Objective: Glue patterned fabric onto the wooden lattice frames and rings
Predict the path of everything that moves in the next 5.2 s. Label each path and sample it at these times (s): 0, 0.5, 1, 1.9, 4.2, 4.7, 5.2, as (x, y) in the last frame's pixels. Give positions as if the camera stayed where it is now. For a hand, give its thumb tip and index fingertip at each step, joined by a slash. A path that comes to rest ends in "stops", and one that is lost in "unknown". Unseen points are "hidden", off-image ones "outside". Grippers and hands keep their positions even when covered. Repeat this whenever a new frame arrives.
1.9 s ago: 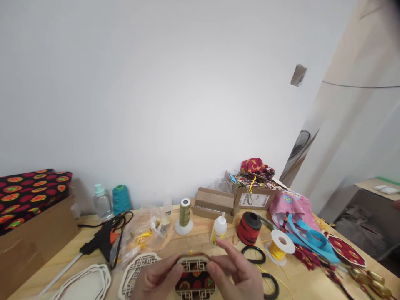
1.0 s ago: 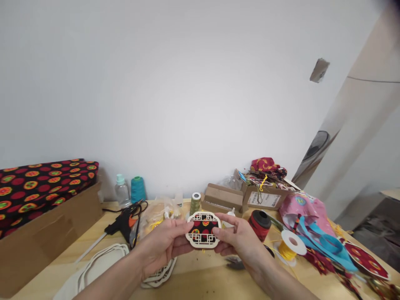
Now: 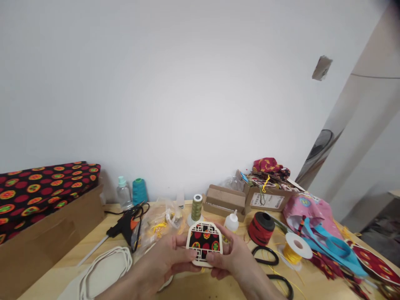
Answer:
wooden lattice frame with patterned fabric: (204, 244) (204, 244) (203, 238) (197, 250) (208, 281) (212, 285) (208, 287)
left hand: (203, 252)/(209, 245) (195, 225)/(205, 230) (196, 224)/(202, 222) (191, 232)/(195, 237) unknown
right hand: (206, 254)/(213, 224) (202, 259)/(213, 227) (219, 219)/(213, 236) (206, 231)/(204, 244) (221, 287)/(213, 272) (228, 297)/(219, 276) (219, 296)/(214, 274)

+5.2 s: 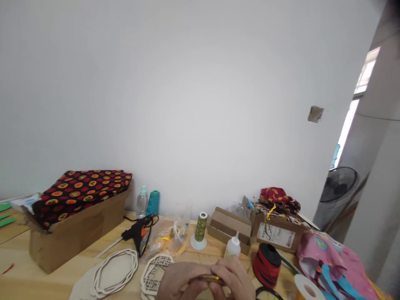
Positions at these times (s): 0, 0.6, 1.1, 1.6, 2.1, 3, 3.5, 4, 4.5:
wooden lattice frame with patterned fabric: (206, 279) (207, 269) (207, 270) (212, 265) (212, 267) (215, 260) (209, 263) (215, 259) (214, 259)
right hand: (213, 287)/(212, 272) (219, 270)/(216, 267) (213, 268)/(209, 265) (223, 270)/(220, 261) (221, 267)/(218, 263) (231, 252)/(224, 245) (225, 257)/(220, 250) (231, 252)/(223, 247) (230, 251)/(223, 245)

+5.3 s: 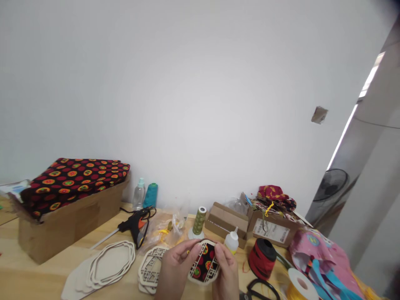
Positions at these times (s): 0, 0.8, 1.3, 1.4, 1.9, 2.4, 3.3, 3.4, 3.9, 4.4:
wooden lattice frame with patterned fabric: (205, 262) (209, 262) (203, 267) (202, 267) (201, 264) (202, 263) (198, 255) (198, 255) stops
left hand: (202, 245)/(203, 241) (198, 239)/(206, 237) (202, 245)/(204, 243) (202, 246)/(203, 243) (199, 243)/(202, 239) (199, 244)/(201, 239) (192, 239)/(192, 234) (191, 239)/(191, 233) (190, 237)/(190, 233) (190, 236)/(189, 232)
right hand: (216, 245)/(210, 242) (219, 243)/(213, 242) (210, 246)/(206, 246) (210, 247)/(206, 247) (212, 244)/(207, 245) (209, 246)/(205, 245) (207, 244)/(204, 239) (208, 244)/(203, 239) stops

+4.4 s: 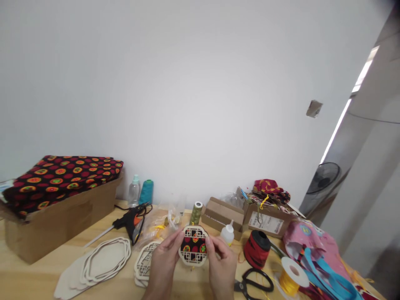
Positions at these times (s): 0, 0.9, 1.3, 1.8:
right hand: (206, 238)/(201, 240) (202, 240)/(197, 242) (196, 246)/(195, 247) (198, 250)/(195, 240)

